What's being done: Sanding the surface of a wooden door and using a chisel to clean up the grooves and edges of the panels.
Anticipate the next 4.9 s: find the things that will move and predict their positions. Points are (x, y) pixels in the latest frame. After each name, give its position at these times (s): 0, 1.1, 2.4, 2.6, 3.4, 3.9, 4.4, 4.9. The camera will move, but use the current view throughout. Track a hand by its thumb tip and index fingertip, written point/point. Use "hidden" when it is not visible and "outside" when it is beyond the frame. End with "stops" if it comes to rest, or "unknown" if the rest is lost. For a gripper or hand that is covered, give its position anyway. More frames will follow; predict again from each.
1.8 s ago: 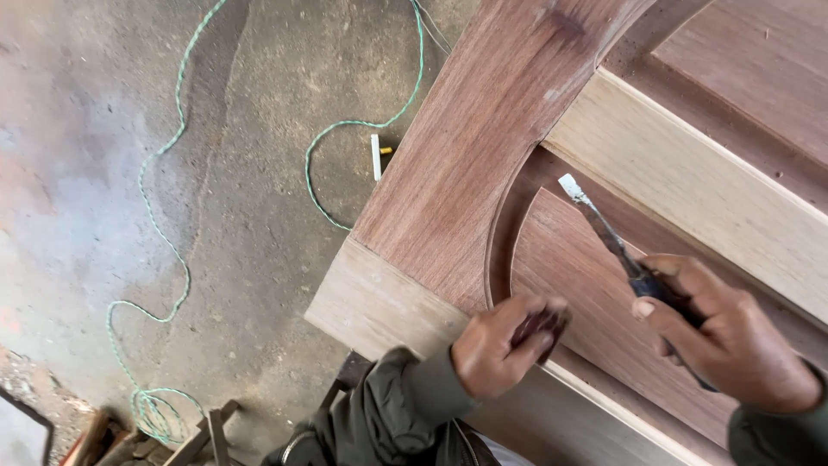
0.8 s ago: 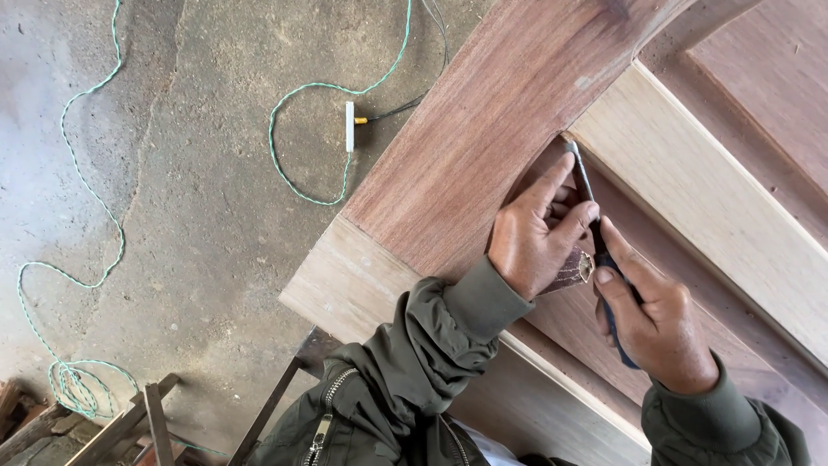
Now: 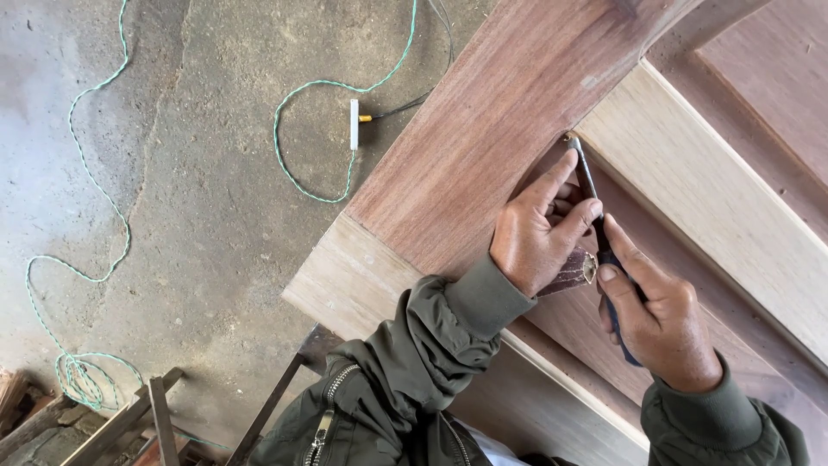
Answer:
left hand: (595, 206)/(574, 150) (602, 199)/(573, 151) (603, 198)/(577, 148) (603, 197)/(572, 153) (607, 209)/(585, 168) (594, 202)/(580, 163) (596, 206)/(583, 169) (588, 198)/(571, 159)
right hand: (606, 276)/(604, 220) (617, 269)/(604, 211) (627, 268)/(610, 209) (626, 265)/(607, 209) (615, 278)/(615, 226) (597, 270)/(604, 218) (599, 270)/(607, 220) (594, 264)/(598, 215)

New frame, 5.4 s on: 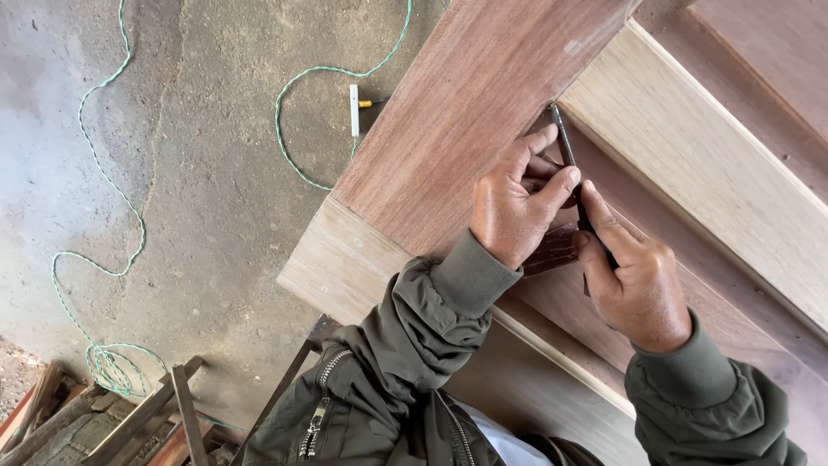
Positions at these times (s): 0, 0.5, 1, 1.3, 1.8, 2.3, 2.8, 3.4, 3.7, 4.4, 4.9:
chisel with dark blue handle: (583, 215) (631, 269) (636, 249) (631, 245) (629, 250) (621, 235) (619, 236) (599, 218) (651, 275) (647, 260) (617, 238)
left hand: (572, 171)/(555, 130) (621, 227)/(592, 188) (631, 204)/(596, 154) (627, 201)/(598, 151) (622, 201)/(600, 155) (614, 187)/(589, 140) (609, 185)/(587, 140) (589, 171)/(561, 126) (644, 224)/(613, 178) (642, 214)/(611, 168) (609, 190)/(577, 146)
right hand: (584, 239)/(587, 187) (624, 297)/(630, 241) (638, 278)/(631, 221) (633, 276)/(630, 220) (627, 275)/(626, 223) (623, 264)/(621, 208) (618, 262)/(616, 206) (600, 247)/(597, 191) (647, 301)/(645, 244) (650, 289)/(643, 229) (619, 266)/(613, 206)

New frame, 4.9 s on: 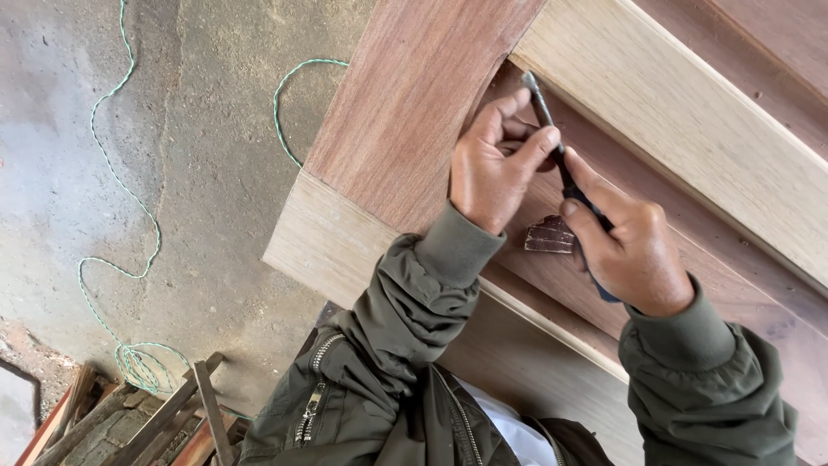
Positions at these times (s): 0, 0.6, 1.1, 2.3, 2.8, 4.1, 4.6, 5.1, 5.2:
chisel with dark blue handle: (568, 184) (624, 215) (612, 201) (587, 195) (658, 284) outside (792, 440) (686, 373) (647, 356)
folded maroon sandpaper: (550, 236) (550, 236) (550, 236) (550, 236) (550, 236) (741, 316) (798, 392) (785, 381) (786, 372)
left hand: (555, 134)/(527, 96) (611, 162)/(576, 123) (596, 147)/(561, 111) (564, 143)/(536, 105) (577, 154)/(545, 98) (798, 318)/(772, 256) outside (698, 351)/(700, 386) (657, 335)/(659, 365)
right hand: (569, 210)/(561, 151) (626, 240)/(614, 183) (616, 223)/(600, 170) (589, 216)/(571, 155) (661, 319)/(656, 257) outside outside/(792, 452) (758, 423)/(784, 398) (770, 419)/(773, 392)

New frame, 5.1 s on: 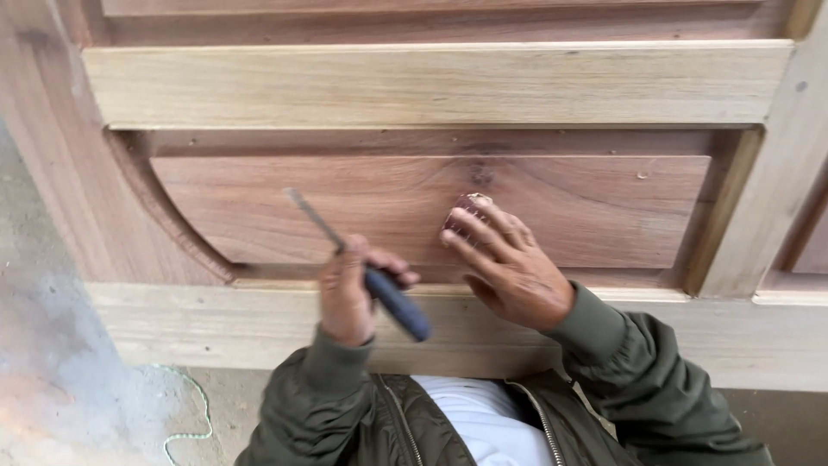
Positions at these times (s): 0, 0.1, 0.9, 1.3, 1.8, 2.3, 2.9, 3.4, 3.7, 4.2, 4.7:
chisel with dark blue handle: (358, 264) (322, 270) (477, 253) (687, 283) (732, 291) (808, 199) (802, 188) (802, 187) (809, 188) (812, 186) (802, 183)
folded maroon sandpaper: (467, 217) (472, 209) (609, 245) stops
left hand: (356, 241)/(386, 266) (322, 248)/(344, 271) (474, 242)/(497, 257) (648, 238)/(654, 182) (677, 200)/(706, 136) (735, 191)/(718, 167) (741, 154)/(728, 159) (730, 157)/(727, 161) (733, 158)/(731, 161) (731, 156)/(731, 159) (721, 155)/(720, 160)
right hand: (464, 266)/(444, 234) (470, 257)/(444, 234) (562, 283)/(569, 237) (668, 313)/(682, 275) (716, 331)/(737, 289) outside outside/(825, 184) outside/(827, 177) outside outside outside/(825, 171)

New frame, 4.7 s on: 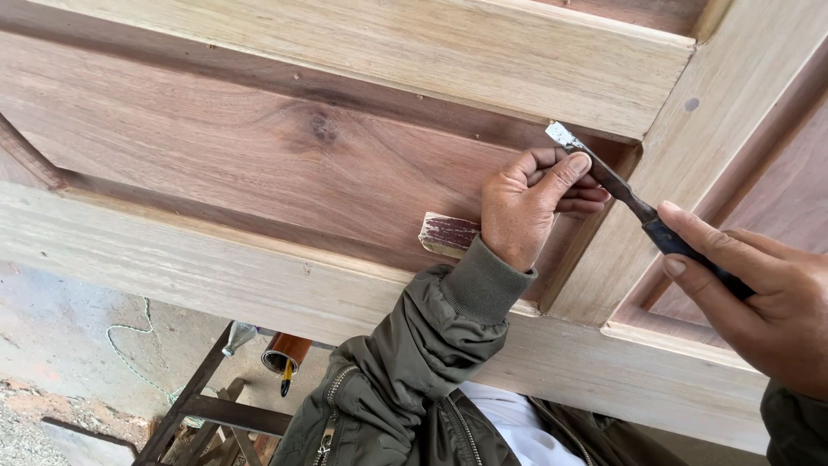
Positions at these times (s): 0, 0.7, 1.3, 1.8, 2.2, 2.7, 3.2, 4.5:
chisel with dark blue handle: (647, 215) (603, 204) (704, 242) (709, 238) (707, 232) (653, 210) (666, 222) (573, 196)
left hand: (583, 161)/(586, 167) (542, 155)/(542, 161) (646, 182)/(645, 185) (646, 178)/(643, 185) (637, 172)/(634, 184) (585, 163)/(578, 167) (596, 167)/(596, 176) (503, 141)/(512, 151)
right hand: (674, 260)/(670, 207) (638, 259)/(626, 194) (729, 293)/(729, 232) (735, 287)/(732, 224) (734, 278)/(731, 220) (692, 262)/(683, 202) (695, 266)/(689, 213) (600, 235)/(592, 181)

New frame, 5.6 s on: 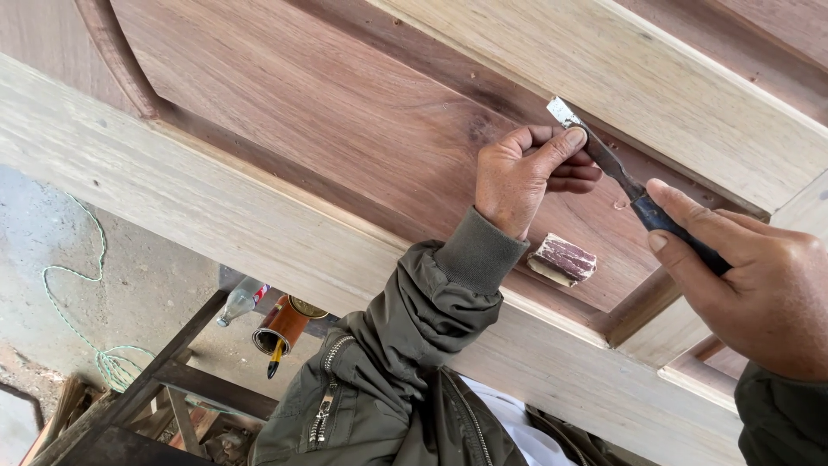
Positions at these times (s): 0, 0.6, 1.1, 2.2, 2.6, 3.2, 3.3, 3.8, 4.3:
chisel with dark blue handle: (635, 192) (600, 172) (538, 136) (406, 64) (404, 60) (259, 82) (261, 93) (404, 117) (389, 92)
left hand: (581, 134)/(580, 143) (541, 112)/(543, 123) (479, 78)/(488, 90) (354, 11)/(371, 25) (350, 8)/(365, 23) outside/(236, 15) outside/(253, 18) outside outside
right hand: (659, 240)/(661, 181) (623, 224)/(619, 158) (563, 184)/(557, 119) (417, 102)/(414, 41) (415, 106)/(415, 43) (345, 124)/(348, 88) (373, 91)/(374, 72) (411, 154)/(413, 92) (396, 123)/(388, 59)

